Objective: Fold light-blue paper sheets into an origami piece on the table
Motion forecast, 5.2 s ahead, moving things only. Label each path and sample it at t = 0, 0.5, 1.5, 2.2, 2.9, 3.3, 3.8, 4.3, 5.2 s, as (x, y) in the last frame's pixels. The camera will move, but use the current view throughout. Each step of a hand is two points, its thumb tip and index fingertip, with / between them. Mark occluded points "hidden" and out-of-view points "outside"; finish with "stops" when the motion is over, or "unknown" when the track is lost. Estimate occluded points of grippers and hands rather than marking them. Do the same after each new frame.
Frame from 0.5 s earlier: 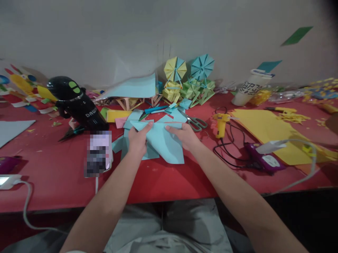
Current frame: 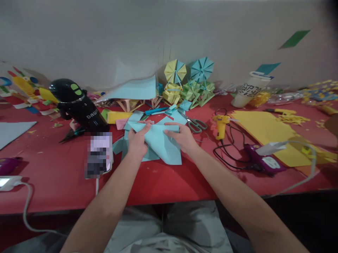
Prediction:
light-blue paper sheet: (163, 140) (163, 140) (161, 141) (167, 135) (169, 135) (169, 129) (170, 132) (168, 133) (167, 136)
left hand: (153, 123)/(143, 123) (151, 123)/(143, 123) (149, 120)/(142, 122) (138, 116)/(136, 117) (133, 116)/(133, 110) (160, 125)/(156, 119) (157, 123)/(152, 124) (152, 122)/(148, 123) (144, 118)/(142, 125)
right hand: (163, 131)/(164, 125) (166, 127)/(168, 126) (165, 128)/(170, 128) (172, 124)/(176, 122) (172, 123)/(177, 122) (176, 119)/(181, 119) (176, 120)/(181, 119) (175, 121)/(179, 120) (171, 124)/(176, 123)

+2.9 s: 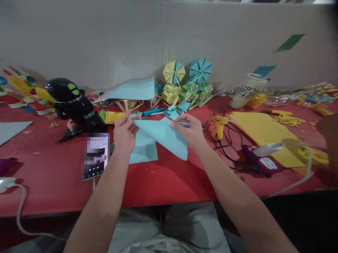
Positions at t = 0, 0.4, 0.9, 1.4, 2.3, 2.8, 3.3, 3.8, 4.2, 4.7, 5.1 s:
left hand: (131, 117)/(131, 111) (159, 126)/(154, 120) (155, 124)/(151, 124) (150, 123)/(146, 123) (142, 119)/(141, 125) (141, 119)/(137, 122) (135, 115)/(134, 119) (151, 121)/(149, 126) (162, 129)/(158, 130) (158, 125)/(156, 129) (155, 123)/(153, 128)
right hand: (171, 124)/(175, 123) (175, 120)/(179, 119) (175, 121)/(179, 119) (173, 122)/(178, 121) (169, 125)/(175, 124) (168, 126)/(173, 125) (168, 126)/(173, 125) (173, 121)/(177, 121) stops

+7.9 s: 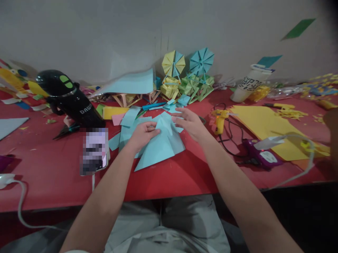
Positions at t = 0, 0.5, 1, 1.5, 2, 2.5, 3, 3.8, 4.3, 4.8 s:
light-blue paper sheet: (163, 144) (164, 146) (166, 146) (174, 135) (173, 141) (173, 157) (177, 159) (164, 144) (167, 143) (168, 146)
left hand: (162, 131)/(160, 126) (165, 133)/(163, 133) (167, 135)/(164, 137) (157, 133)/(155, 136) (150, 130)/(149, 134) (155, 136)/(156, 140) (159, 135)/(162, 138) (142, 128)/(146, 129) (144, 128)/(147, 130) (154, 132)/(157, 131)
right hand: (171, 118)/(173, 110) (166, 126)/(167, 125) (166, 127)/(169, 128) (181, 116)/(183, 118) (180, 126)/(184, 127) (170, 144)/(169, 145) (163, 139)/(165, 141) (180, 134)/(181, 137) (175, 125)/(174, 127) (170, 135)/(169, 138)

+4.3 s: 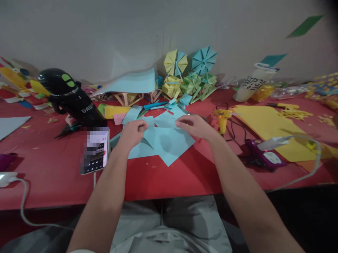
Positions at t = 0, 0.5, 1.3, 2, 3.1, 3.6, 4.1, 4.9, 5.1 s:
light-blue paper sheet: (168, 143) (170, 146) (171, 145) (176, 140) (170, 146) (168, 148) (162, 143) (149, 130) (156, 125)
left hand: (146, 127)/(148, 129) (156, 131)/(159, 130) (152, 132)/(153, 132) (142, 129)/(142, 129) (165, 128)/(162, 128) (166, 127)/(161, 125) (154, 118)/(147, 119) (137, 109)/(132, 113) (133, 109)/(127, 111)
right hand: (177, 124)/(176, 126) (172, 135)/(171, 138) (175, 131)/(174, 135) (182, 129)/(181, 131) (169, 129)/(171, 133) (167, 129)/(168, 133) (169, 132)/(172, 135) (169, 128)/(171, 124) (171, 126)/(172, 124)

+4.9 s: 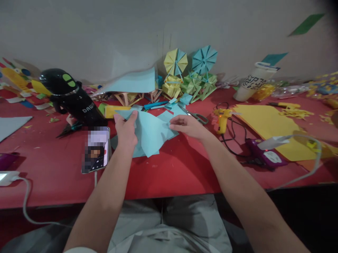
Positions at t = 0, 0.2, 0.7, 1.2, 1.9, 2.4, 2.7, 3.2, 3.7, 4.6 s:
light-blue paper sheet: (149, 130) (156, 125) (158, 115) (174, 136) (178, 129) (177, 141) (169, 139) (163, 141) (162, 138) (164, 130)
left hand: (137, 109)/(132, 113) (134, 109)/(128, 111) (136, 111)/(135, 113) (164, 120)/(164, 122) (158, 128)/(159, 122) (168, 139)/(167, 133) (166, 137)/(164, 135) (166, 132)/(163, 133) (165, 128)/(160, 131) (163, 126)/(160, 129)
right hand: (169, 127)/(171, 123) (171, 125)/(172, 123) (164, 127)/(167, 125) (185, 128)/(181, 122) (179, 120)/(177, 116) (175, 131)/(169, 129) (175, 135)/(177, 135) (172, 138)/(171, 138) (170, 132)/(177, 136) (174, 128)/(175, 135)

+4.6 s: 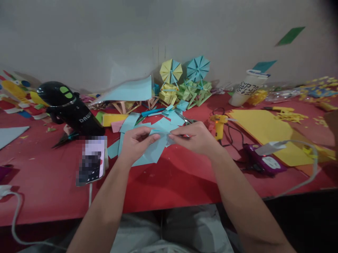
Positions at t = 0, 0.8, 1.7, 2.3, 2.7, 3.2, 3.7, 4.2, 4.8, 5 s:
light-blue paper sheet: (161, 138) (158, 148) (166, 148) (168, 146) (174, 141) (173, 149) (176, 157) (169, 152) (166, 149) (168, 149)
left hand: (159, 135)/(157, 137) (154, 129)/(154, 132) (160, 137)/(159, 141) (162, 140)/(160, 143) (159, 138)/(157, 141) (157, 139)/(157, 143) (164, 143)/(165, 146) (154, 138)/(156, 141) (150, 136)/(151, 139) (154, 137)/(155, 139)
right hand: (170, 137)/(172, 143) (166, 140)/(176, 146) (164, 138)/(168, 139) (168, 131)/(171, 135) (177, 125)/(179, 128) (173, 142)/(173, 142) (168, 146)/(167, 148) (176, 144)/(177, 147) (182, 138)/(183, 140) (172, 139)/(171, 138)

